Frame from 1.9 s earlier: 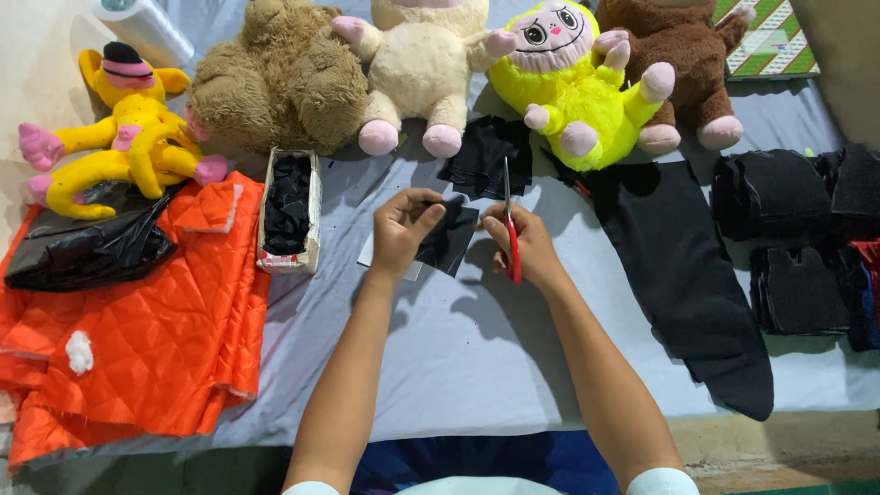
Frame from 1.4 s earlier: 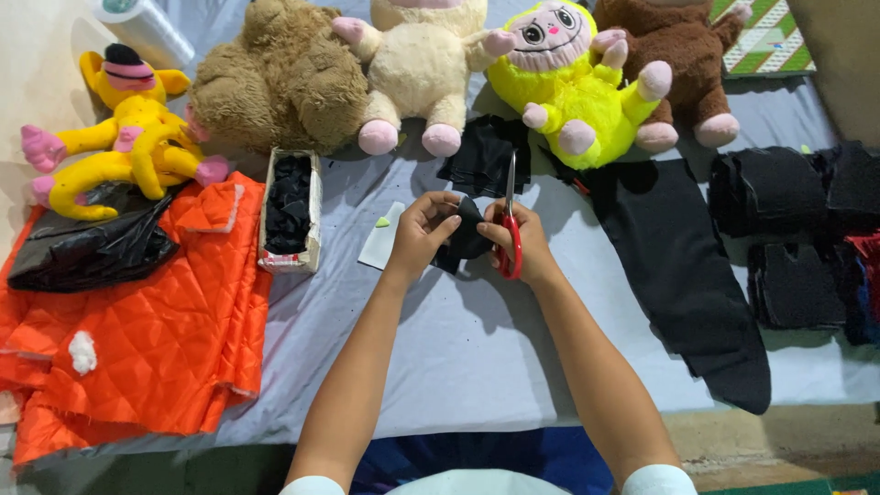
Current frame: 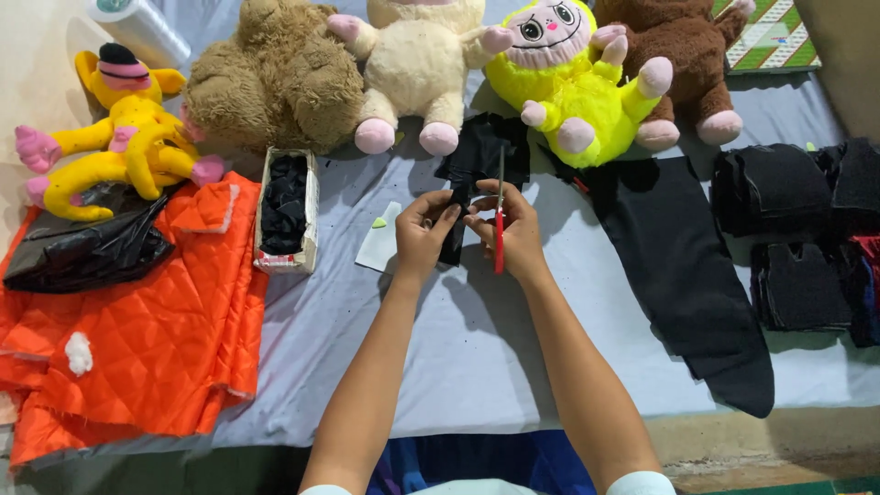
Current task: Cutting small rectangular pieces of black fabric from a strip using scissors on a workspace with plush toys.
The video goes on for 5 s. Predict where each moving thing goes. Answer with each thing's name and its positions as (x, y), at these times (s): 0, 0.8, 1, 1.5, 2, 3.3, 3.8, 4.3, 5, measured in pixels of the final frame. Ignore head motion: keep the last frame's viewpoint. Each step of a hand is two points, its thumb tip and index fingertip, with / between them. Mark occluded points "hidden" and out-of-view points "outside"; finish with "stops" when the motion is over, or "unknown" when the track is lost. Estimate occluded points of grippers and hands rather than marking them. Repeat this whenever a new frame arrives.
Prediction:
red-handled scissors: (499, 217) (505, 211) (510, 211) (507, 209) (514, 205) (520, 207) (498, 225) (466, 265) (461, 261)
small black fabric piece: (459, 209) (463, 208) (465, 209) (469, 216) (471, 216) (481, 215) (431, 195) (412, 190) (426, 193)
left hand: (454, 206)/(454, 196) (462, 205)/(461, 203) (458, 205)/(460, 202) (463, 209)/(464, 203) (466, 212)/(468, 207) (476, 240)/(485, 220) (431, 203)/(421, 173) (408, 196)/(398, 168) (429, 203)/(413, 174)
right hand: (467, 220)/(478, 184) (470, 220)/(481, 183) (474, 215)/(485, 184) (474, 210)/(486, 185) (481, 205)/(499, 179) (487, 207)/(493, 192) (484, 210)/(470, 228) (456, 249)/(449, 293) (443, 242)/(446, 285)

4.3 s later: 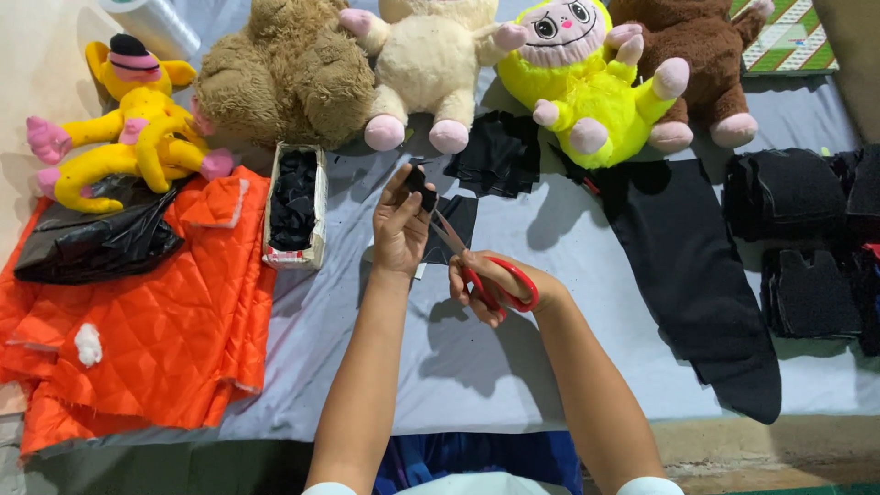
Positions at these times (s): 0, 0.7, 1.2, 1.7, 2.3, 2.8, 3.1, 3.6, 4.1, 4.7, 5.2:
red-handled scissors: (474, 265) (470, 262) (489, 235) (523, 215) (500, 235) (494, 231) (485, 240) (501, 223) (502, 225) (508, 219) (487, 243)
small black fabric piece: (421, 188) (435, 192) (428, 184) (487, 213) (476, 238) (447, 218) (441, 221) (473, 217) (481, 220) (484, 212) (427, 188)
left hand: (417, 194)/(407, 166) (438, 202)/(423, 172) (441, 203)/(422, 173) (466, 211)/(464, 178) (469, 225)/(471, 199) (454, 224)/(456, 222) (451, 219)/(453, 220) (458, 208)/(452, 179) (476, 213)/(485, 204) (476, 215)/(490, 200) (428, 199)/(415, 167)
right hand: (465, 250)/(457, 294) (452, 242)/(455, 286) (464, 228)/(463, 232) (496, 209)/(492, 218) (485, 231)/(508, 265) (470, 226)/(464, 236) (457, 241)/(466, 214) (479, 224)/(480, 222) (470, 225)/(476, 225) (478, 223)/(483, 197) (491, 227)/(456, 254)

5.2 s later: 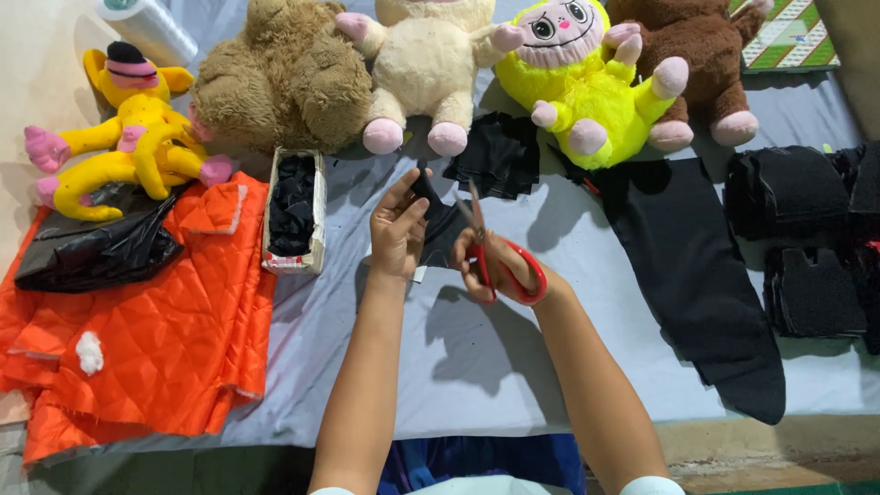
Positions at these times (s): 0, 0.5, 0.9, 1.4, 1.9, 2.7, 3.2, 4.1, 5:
red-handled scissors: (487, 246) (475, 261) (475, 257) (473, 255) (473, 255) (481, 234) (474, 234) (474, 237) (483, 225)
small black fabric piece: (426, 191) (421, 191) (429, 189) (427, 187) (428, 188) (424, 166) (422, 163) (426, 170) (455, 181)
left hand: (427, 202)/(414, 171) (423, 199)/(408, 165) (433, 205)/(420, 168) (438, 208)/(422, 169) (441, 213)/(423, 170) (433, 184)/(413, 141) (428, 183)/(412, 141) (431, 187)/(414, 144) (467, 215)/(449, 159)
right hand: (491, 230)/(456, 257) (472, 241)/(448, 281) (474, 241)/(451, 280) (472, 246)/(454, 278) (472, 245)/(456, 279) (479, 219)/(454, 251) (472, 227)/(451, 260) (470, 230)/(455, 269) (476, 216)/(452, 239)

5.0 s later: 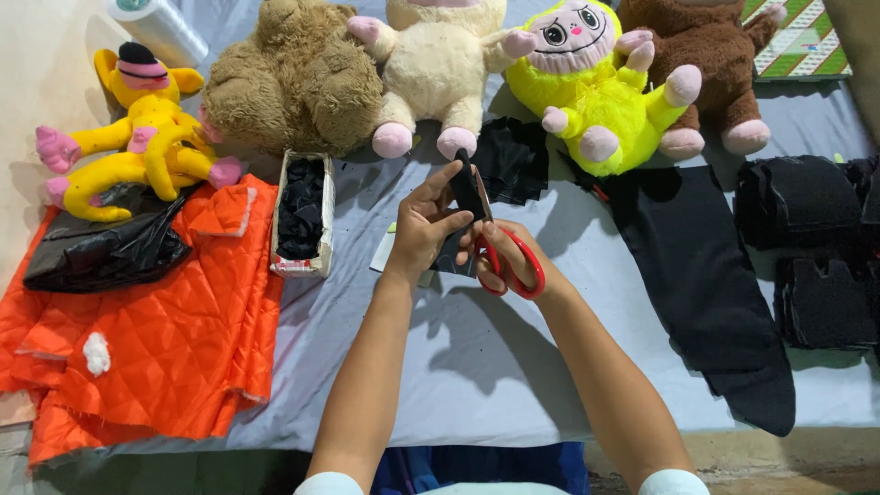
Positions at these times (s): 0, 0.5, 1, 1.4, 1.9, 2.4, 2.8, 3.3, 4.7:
red-handled scissors: (494, 232) (500, 231) (504, 226) (505, 223) (504, 226) (540, 207) (522, 216) (513, 220) (524, 267)
small black fabric piece: (466, 187) (469, 185) (481, 202) (483, 209) (482, 226) (469, 216) (489, 215) (485, 216) (478, 232)
left hand: (478, 222)/(461, 165) (476, 223)/(463, 167) (481, 229)/(478, 176) (485, 237)/(485, 183) (482, 248)/(487, 199) (468, 238)/(470, 186) (489, 240)/(490, 183) (481, 211)/(484, 194) (474, 258)/(488, 216)
right hand: (487, 223)/(462, 245) (500, 214)/(474, 244) (516, 215)/(467, 227) (512, 209)/(477, 192) (511, 208)/(478, 219) (530, 185)/(517, 182) (494, 212)/(496, 210) (486, 224)/(486, 221) (503, 284)/(522, 291)

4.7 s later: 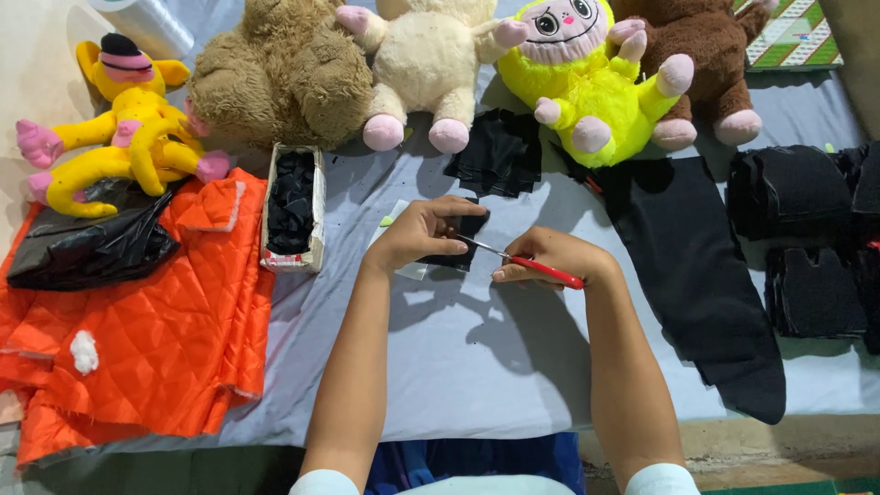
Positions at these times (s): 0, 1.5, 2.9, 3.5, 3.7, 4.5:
red-handled scissors: (517, 260) (513, 210) (518, 255) (516, 261) (510, 263) (519, 258)
small black fabric piece: (470, 226) (482, 208) (474, 234) (472, 242) (471, 243) (453, 217)
left hand: (467, 251)/(481, 209) (471, 209)/(485, 192) (475, 245)/(482, 222) (474, 255)/(481, 231) (472, 258)/(480, 233) (464, 228)/(466, 205)
right hand: (496, 278)/(515, 284) (485, 211)/(494, 200) (493, 274)/(513, 280) (493, 279)/(515, 287) (481, 284)/(504, 283) (493, 283)/(510, 283)

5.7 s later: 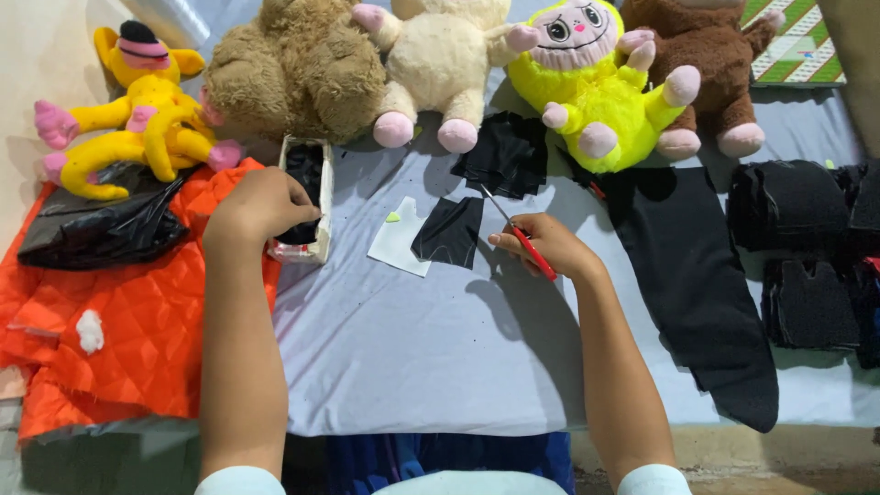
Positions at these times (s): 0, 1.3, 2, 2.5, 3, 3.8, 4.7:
red-handled scissors: (518, 234) (522, 230) (533, 213) (500, 206) (526, 219) (514, 212) (513, 222)
black fabric piece with chalk outline: (448, 231) (448, 231) (445, 206) (457, 192) (481, 223) (474, 233) (475, 217)
left hand: (311, 214)/(312, 215) (461, 239)/(453, 210) (413, 185)/(428, 180) (414, 183)/(449, 153) (456, 195)/(494, 197) (454, 201)/(457, 171) (463, 212)/(462, 169)
right hand: (490, 239)/(508, 254) (501, 245)/(507, 231) (524, 227)/(525, 194) (487, 211)/(492, 190) (507, 231)/(504, 209) (496, 218)/(500, 200) (491, 227)/(498, 212)

